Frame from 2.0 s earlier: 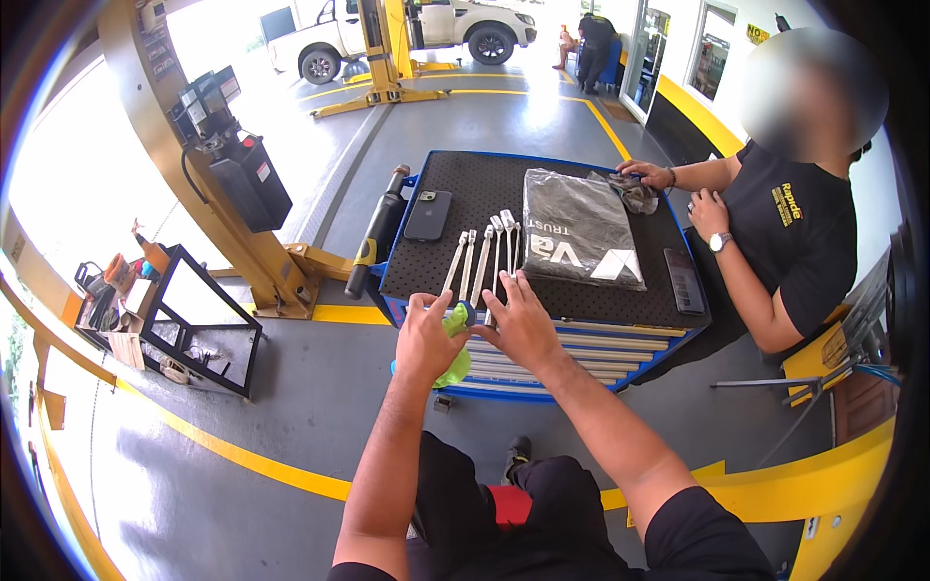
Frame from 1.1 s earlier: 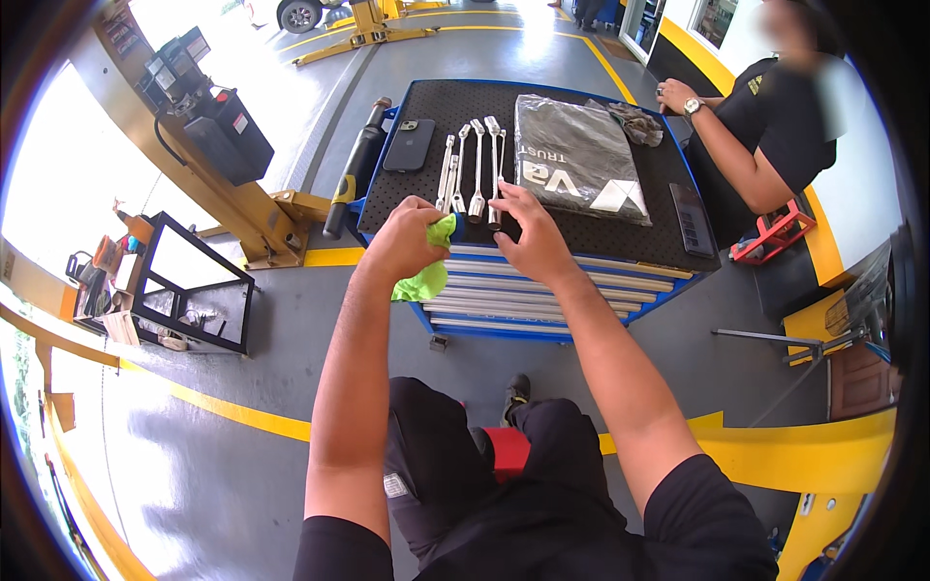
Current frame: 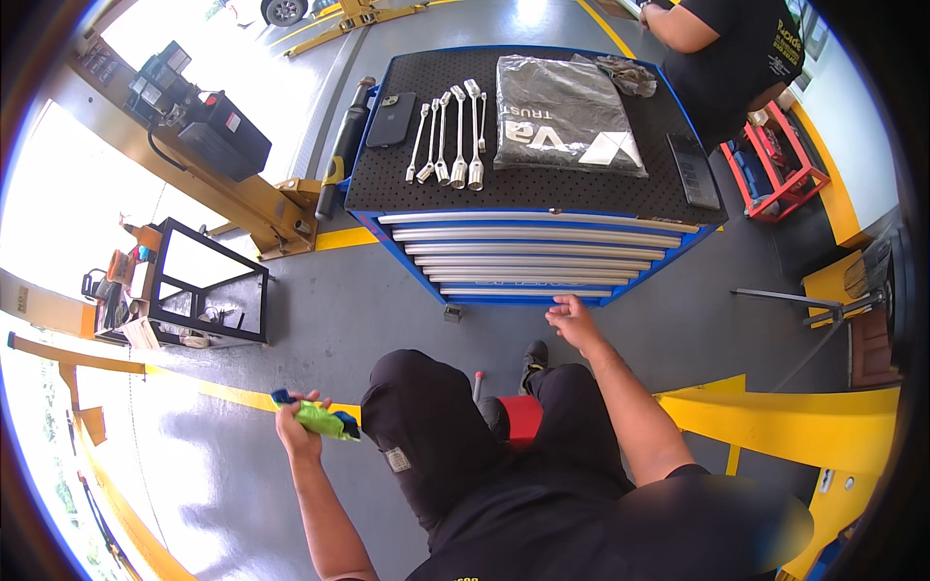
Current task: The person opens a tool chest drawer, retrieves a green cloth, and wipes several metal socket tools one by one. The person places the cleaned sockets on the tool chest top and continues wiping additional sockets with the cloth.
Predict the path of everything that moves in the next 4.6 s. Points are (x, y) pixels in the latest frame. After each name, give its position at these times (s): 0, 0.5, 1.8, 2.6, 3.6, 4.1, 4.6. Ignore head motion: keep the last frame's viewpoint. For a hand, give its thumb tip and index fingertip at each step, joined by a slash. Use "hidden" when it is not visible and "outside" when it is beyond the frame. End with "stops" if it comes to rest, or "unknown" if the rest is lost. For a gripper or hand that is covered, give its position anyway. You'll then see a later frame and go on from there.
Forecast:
green and blue cloth: (320, 418) (378, 500) (353, 417) (417, 384) (421, 391) (428, 385) (438, 382)
tool drawer with pliers, hammer and screwdrivers: (530, 260) (528, 265) (527, 293) (527, 326) (524, 262) stops
tool drawer with sockets: (529, 270) (529, 270) hidden hidden (525, 298) (526, 330) (525, 339)
left hand: (294, 406)/(298, 395) (361, 493)/(374, 482) (334, 416)/(345, 393) (409, 385)/(413, 361) (418, 395)/(417, 370) (423, 388)/(427, 365) (430, 383)/(432, 356)
right hand: (547, 313)/(553, 300) (604, 252)/(590, 259) (607, 312)/(589, 317) (605, 367)/(609, 380) (603, 310)/(587, 311) (602, 378)/(594, 395) (588, 395)/(591, 393)

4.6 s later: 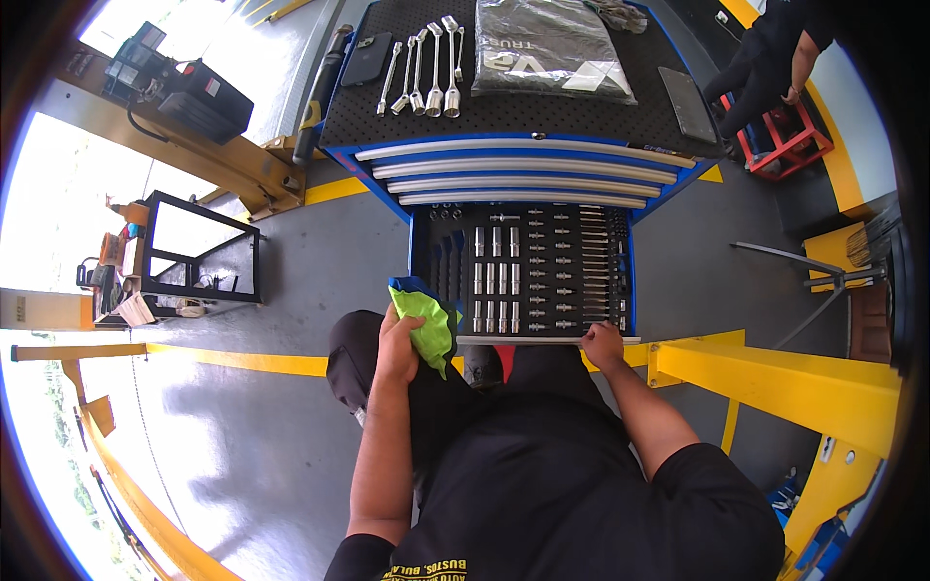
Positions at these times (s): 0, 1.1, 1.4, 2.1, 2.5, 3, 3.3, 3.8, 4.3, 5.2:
green and blue cloth: (427, 320) (510, 323) (517, 315) (540, 96) (532, 93) (542, 95) (542, 94) (528, 95) (531, 96) (538, 94)
tool drawer with sockets: (520, 277) (527, 262) (527, 262) (524, 250) (512, 263) stops
small combination wrench: (459, 52) (459, 52) (459, 52) (459, 52) (459, 52) (459, 52) (459, 52) (459, 52) (456, 77) (461, 260)
left hand: (419, 320)/(421, 293) (472, 322)/(464, 289) (515, 358)/(521, 309) (485, 321)/(476, 292) (475, 310)/(472, 308) (455, 279)/(452, 266) (454, 280)/(452, 264) (463, 290)/(464, 284) (454, 72)/(450, 70) (463, 285)/(459, 285)
right hand: (587, 338)/(590, 337) (529, 301)/(507, 310) (514, 296)/(508, 309) (542, 113)/(553, 88) (537, 108)/(546, 89) (547, 108)/(555, 91) (548, 108)/(555, 90) (535, 113)/(544, 92) (540, 118)/(550, 93) (546, 109)/(554, 91)

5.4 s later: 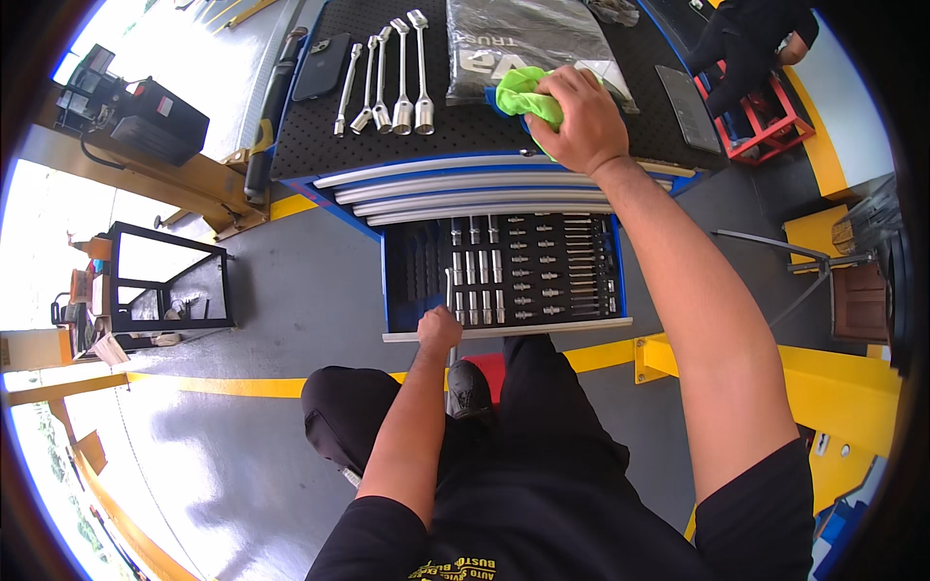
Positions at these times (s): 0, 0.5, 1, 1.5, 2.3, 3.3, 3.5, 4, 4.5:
small combination wrench: (449, 292) (461, 295) (456, 311) (397, 260) (402, 248) stops
left hand: (449, 318)/(443, 317) (458, 322)/(454, 320) (455, 339)/(448, 339) (404, 285)/(401, 286) (402, 269)/(401, 265) (405, 274)/(406, 263) (392, 275)/(390, 259) (406, 291)/(405, 283) (341, 93)/(335, 90)

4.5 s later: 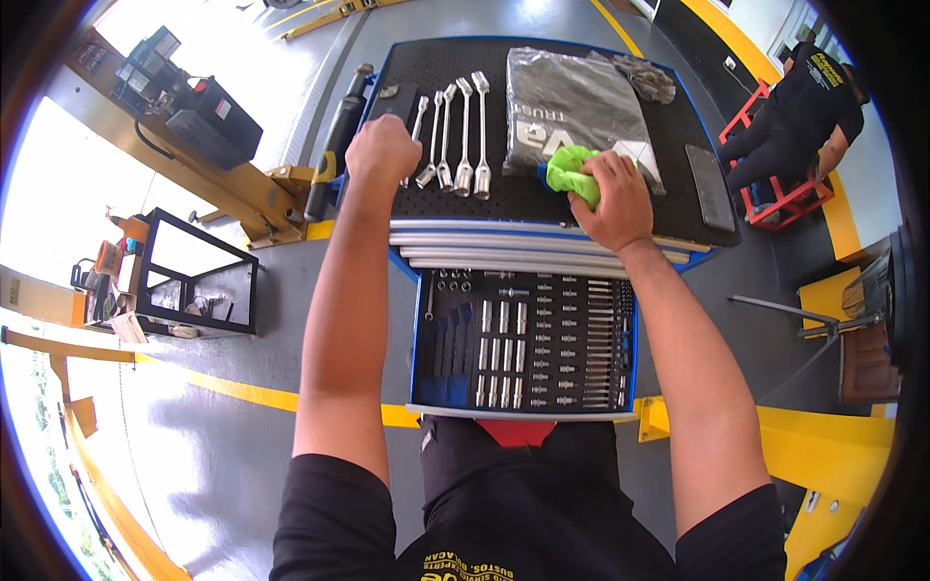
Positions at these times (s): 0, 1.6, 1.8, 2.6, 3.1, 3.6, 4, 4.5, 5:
green and blue cloth: (570, 173) (581, 183) (580, 185) (583, 196) (576, 179) stops
double-ended swivel socket wrench: (414, 135) (427, 352) (426, 356) (425, 350) (427, 343) (426, 350) stops
left hand: (403, 144)/(397, 139) (425, 378)/(420, 371) (422, 391)/(421, 380) (423, 376)/(423, 357) (420, 367)/(421, 344) (423, 358)/(426, 332) (425, 387)/(419, 374) (422, 378)/(422, 380) (421, 381)/(422, 384)
right hand: (577, 193)/(588, 172) (582, 194)/(593, 177) (582, 196)/(591, 178) (585, 209)/(597, 191) (580, 191)/(591, 172) stops

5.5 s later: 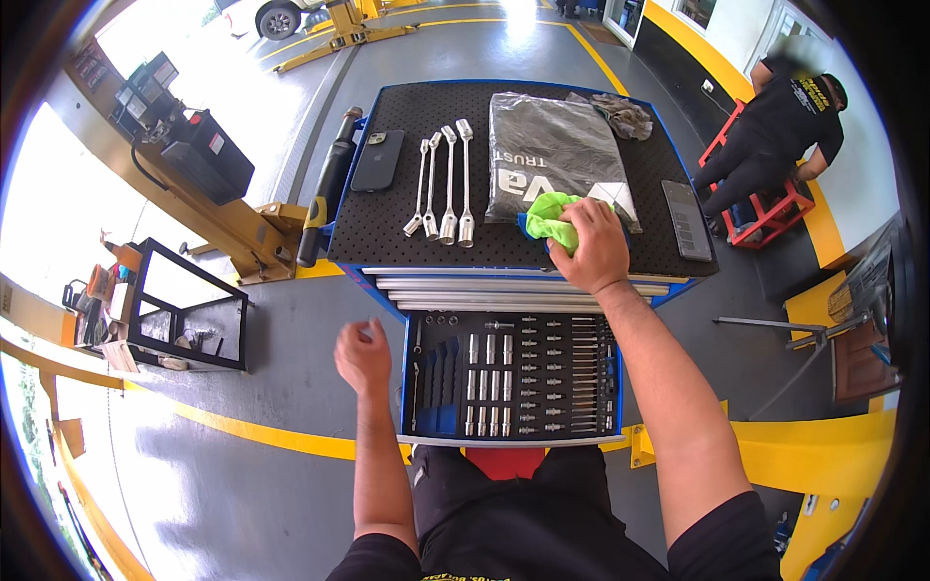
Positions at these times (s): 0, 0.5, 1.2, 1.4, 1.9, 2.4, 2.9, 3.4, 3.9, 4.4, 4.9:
dark smartphone: (378, 160) (376, 158) (340, 157) (316, 201) (352, 237) (346, 266) (383, 271) (391, 280) (387, 289) (367, 296) (344, 228)
left hand: (378, 328)/(369, 333) (400, 171)/(376, 160) (314, 152)/(353, 141) (266, 216)/(328, 156) (284, 265)/(358, 185) (270, 287)/(349, 204) (298, 279)/(396, 217) (379, 318)/(412, 228) (360, 313)/(405, 232) (346, 314)/(390, 230) (298, 213)/(353, 185)

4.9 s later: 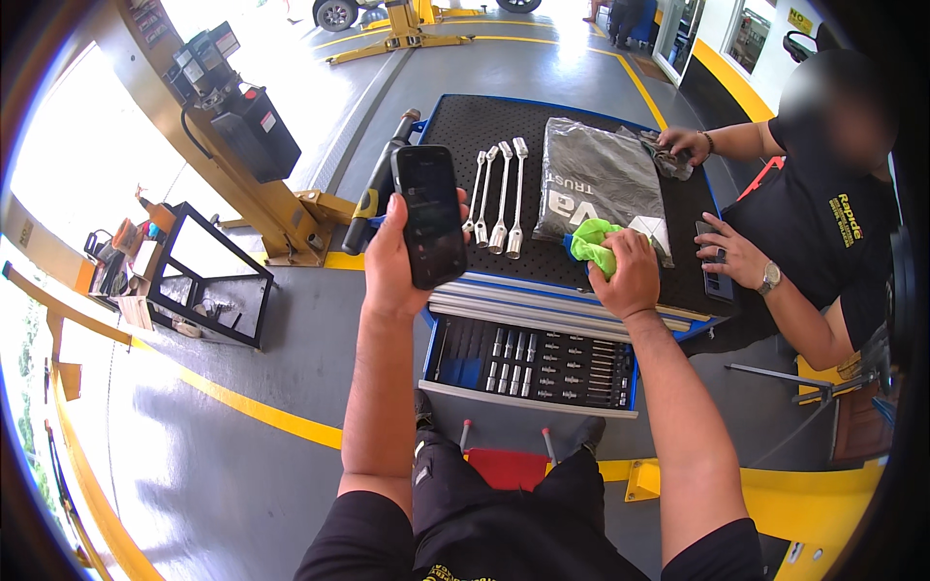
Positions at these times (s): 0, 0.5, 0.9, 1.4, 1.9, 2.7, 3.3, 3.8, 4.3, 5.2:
tool drawer with sockets: (530, 367) (530, 367) (530, 367) (530, 367) (530, 367) (529, 379) (527, 389) stops
double-ended swivel socket wrench: (475, 190) (475, 190) (475, 190) (474, 206) (489, 367) (463, 390) (445, 373) stops
dark smartphone: (430, 216) (430, 140) (437, 145) (434, 160) stops
left hand: (391, 196)/(440, 182) (447, 143)/(406, 137) (454, 148)/(416, 134) (467, 192)/(462, 187) (471, 383)/(472, 380) (458, 403)/(456, 402) (445, 387)/(443, 385) (444, 395)/(443, 394) (443, 393)/(441, 390) (442, 395)/(444, 374)

